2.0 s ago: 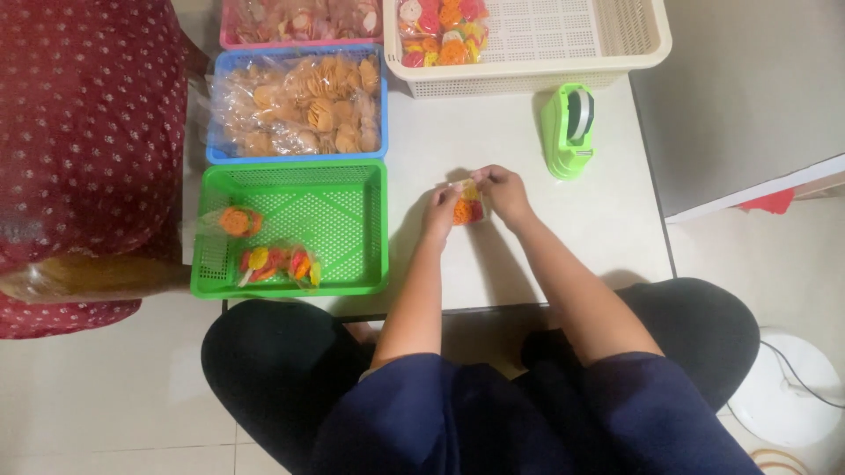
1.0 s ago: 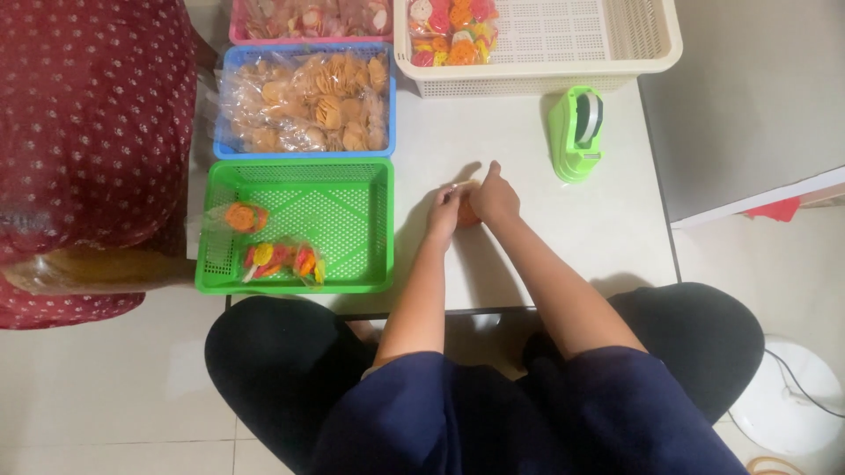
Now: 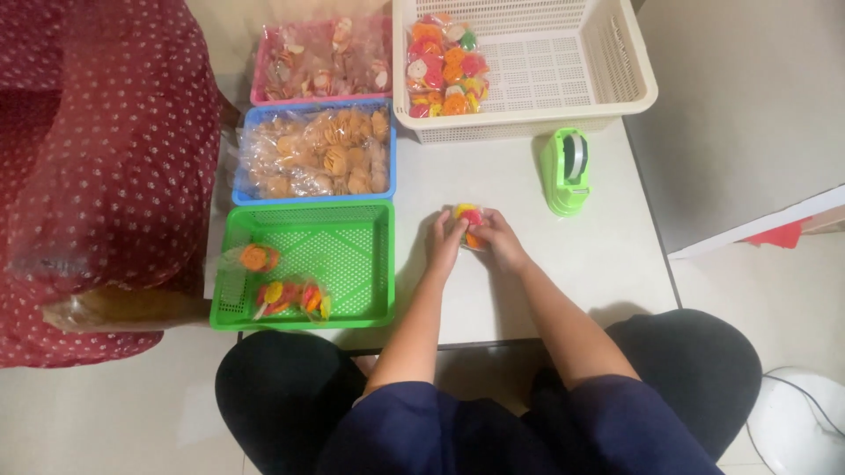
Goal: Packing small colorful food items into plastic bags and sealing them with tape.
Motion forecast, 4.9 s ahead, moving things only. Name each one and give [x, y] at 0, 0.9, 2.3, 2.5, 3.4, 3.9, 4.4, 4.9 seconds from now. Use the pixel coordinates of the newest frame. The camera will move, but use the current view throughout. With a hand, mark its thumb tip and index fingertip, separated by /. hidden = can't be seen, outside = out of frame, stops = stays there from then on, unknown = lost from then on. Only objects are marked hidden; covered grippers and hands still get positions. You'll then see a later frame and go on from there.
left hand: [470, 217]/[450, 212] [473, 226]/[450, 222] [473, 235]/[459, 230] [470, 236]/[457, 233] [471, 232]/[451, 229] [465, 224]/[447, 226] [449, 217]/[439, 218] [445, 215]/[447, 217]
right hand: [469, 225]/[474, 212] [470, 214]/[465, 216] [466, 224]/[461, 221] [469, 224]/[464, 222] [486, 222]/[486, 221] [482, 215]/[482, 212] [477, 218]/[470, 210] [491, 213]/[478, 209]

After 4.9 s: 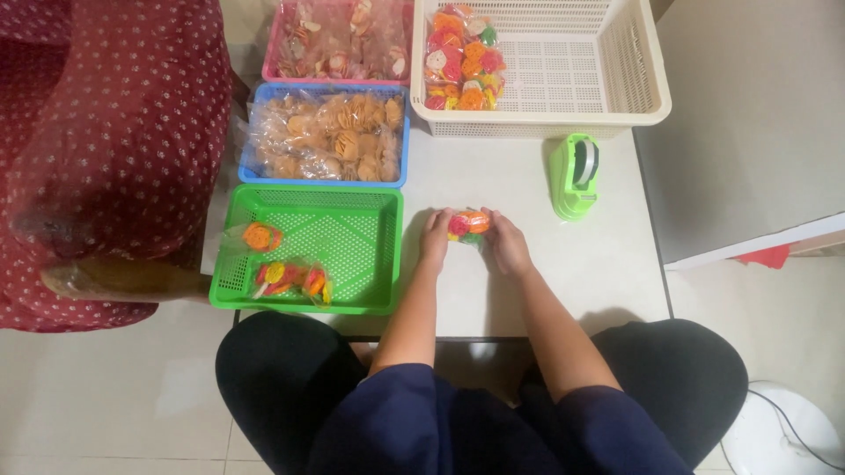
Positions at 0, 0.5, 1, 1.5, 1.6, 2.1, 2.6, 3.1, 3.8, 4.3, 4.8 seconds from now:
clear bag of multicolored crackers: [467, 226] [466, 229] [467, 219] [465, 145] [462, 119] [450, 84] stops
clear bag of mostly orange and red crackers: [260, 237] [260, 237] [260, 237] [260, 237] [260, 237] [260, 237] [260, 237] [260, 237] [268, 224] [293, 209] [379, 164]
left hand: [452, 209]/[453, 212] [460, 216]/[452, 215] [460, 210]/[450, 200] [461, 152]/[447, 145] [457, 137]/[443, 129] [448, 102]/[438, 87] [427, 127]/[419, 105] [334, 178]/[331, 165] [248, 223]/[238, 213] [279, 184]/[276, 184] [354, 136]/[349, 122]
right hand: [498, 211]/[484, 206] [479, 227]/[483, 215] [477, 217]/[481, 204] [478, 146]/[496, 131] [473, 125]/[490, 108] [456, 100]/[464, 79] [459, 132]/[458, 114] [385, 190]/[372, 176] [263, 238]/[260, 219] [303, 197]/[304, 198] [400, 146]/[408, 151]

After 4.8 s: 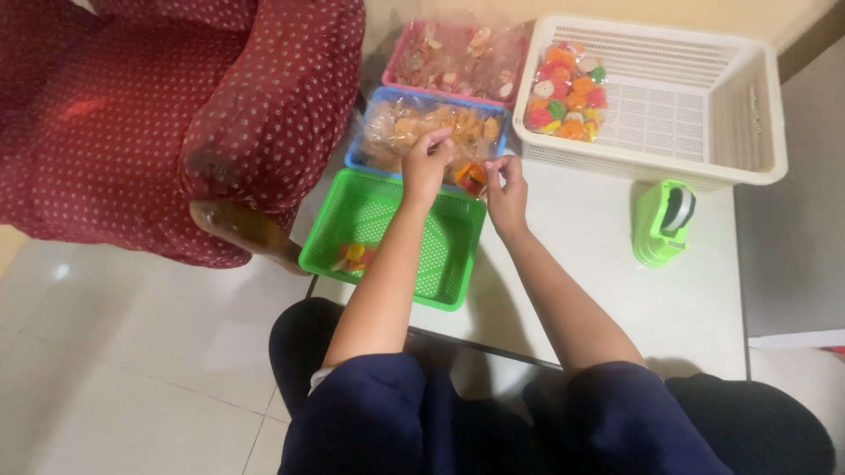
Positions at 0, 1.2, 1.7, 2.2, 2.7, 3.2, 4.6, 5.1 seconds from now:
clear bag of mostly orange and red crackers: [467, 173] [536, 247] [541, 244] [541, 247] [546, 248] [546, 248] [548, 254] [546, 257]
left hand: [449, 145]/[446, 132] [538, 228]/[533, 226] [541, 227]/[534, 228] [541, 230]/[536, 228] [546, 229]/[539, 228] [545, 226]/[535, 224] [546, 235]/[541, 234] [550, 243]/[537, 238]
right hand: [489, 161]/[494, 167] [551, 228]/[547, 230] [563, 226]/[553, 224] [565, 224]/[564, 218] [555, 231]/[555, 231] [556, 232]/[553, 230] [552, 226]/[554, 230] [555, 225]/[552, 225]

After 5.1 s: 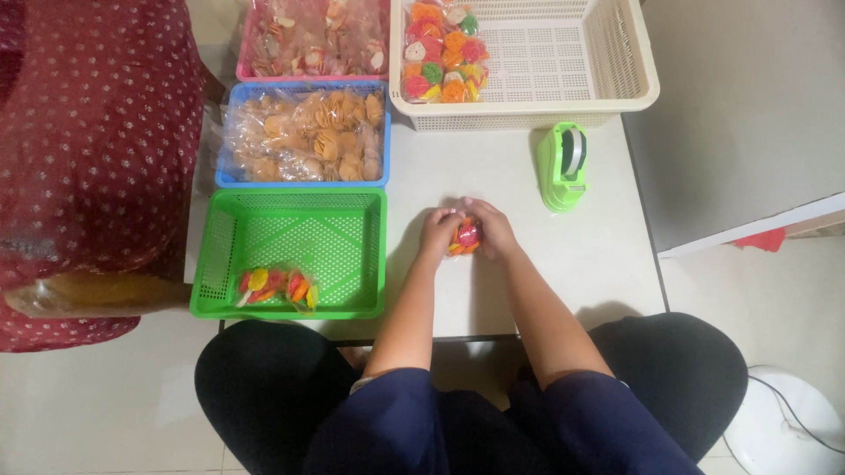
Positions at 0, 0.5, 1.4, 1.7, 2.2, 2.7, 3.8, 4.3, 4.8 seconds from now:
left hand: [467, 216]/[456, 212] [466, 209]/[455, 199] [459, 200]/[455, 194] [459, 198]/[456, 191] [460, 212]/[456, 212] [462, 214]/[458, 214] [450, 213]/[449, 216] [459, 220]/[456, 214] [451, 210]/[445, 199]
right hand: [464, 200]/[463, 199] [466, 211]/[466, 208] [465, 210]/[465, 203] [463, 213]/[470, 201] [466, 215]/[468, 200] [469, 196]/[466, 195] [462, 218]/[465, 203] [458, 221]/[459, 209] [457, 226]/[459, 213]

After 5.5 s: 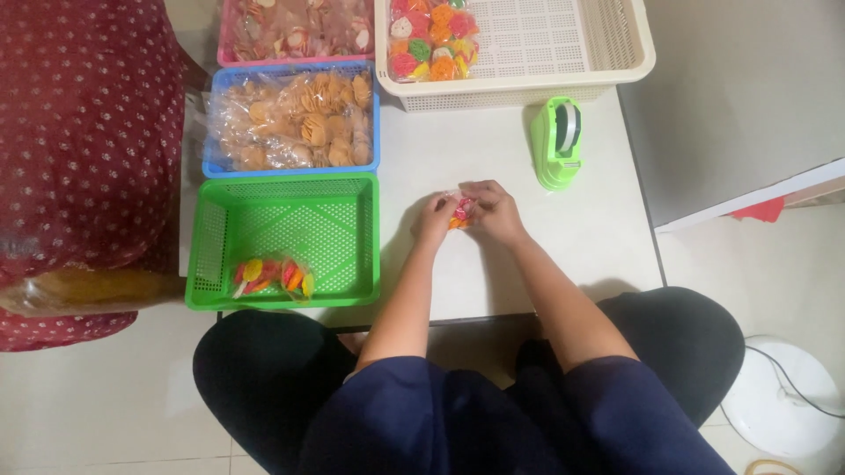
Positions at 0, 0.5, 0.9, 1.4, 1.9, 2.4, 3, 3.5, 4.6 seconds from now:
right hand: [461, 207]/[461, 194] [568, 158]/[576, 159] [570, 157]/[572, 156] [563, 171]/[565, 171] [542, 183]/[555, 180] [463, 193]/[460, 184] [466, 196]/[482, 177] [466, 192]/[482, 185] [455, 194]/[457, 195]

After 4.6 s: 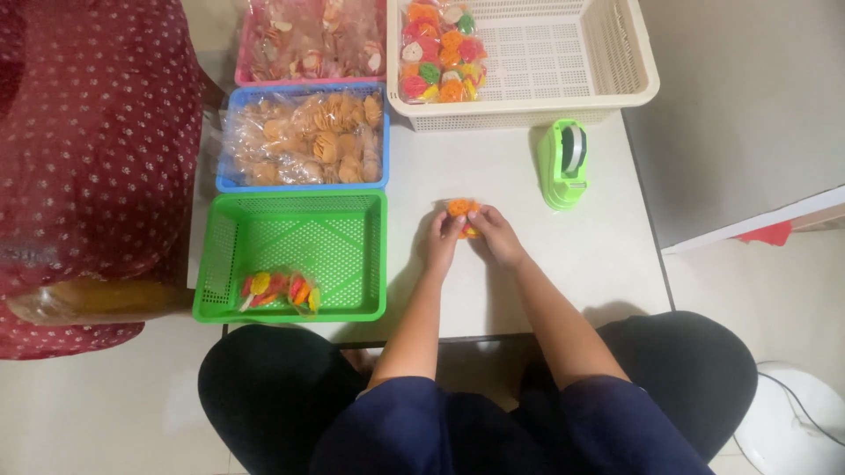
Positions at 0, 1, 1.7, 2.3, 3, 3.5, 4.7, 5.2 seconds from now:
clear bag of mostly orange and red crackers: [462, 218] [462, 219] [460, 219] [454, 211] [459, 222] [455, 225] [459, 218] [466, 200]
left hand: [464, 215]/[445, 212] [466, 212]/[452, 213] [467, 214]/[452, 215] [455, 209]/[441, 211] [445, 205]/[441, 203] [442, 208]/[438, 209] [459, 215]/[442, 205] [468, 208]/[447, 200]
right hand: [464, 207]/[465, 208] [469, 209]/[469, 208] [464, 207]/[463, 215] [462, 215]/[465, 203] [473, 205]/[472, 206] [469, 204]/[471, 214] [476, 208]/[474, 204] [471, 202]/[482, 185]

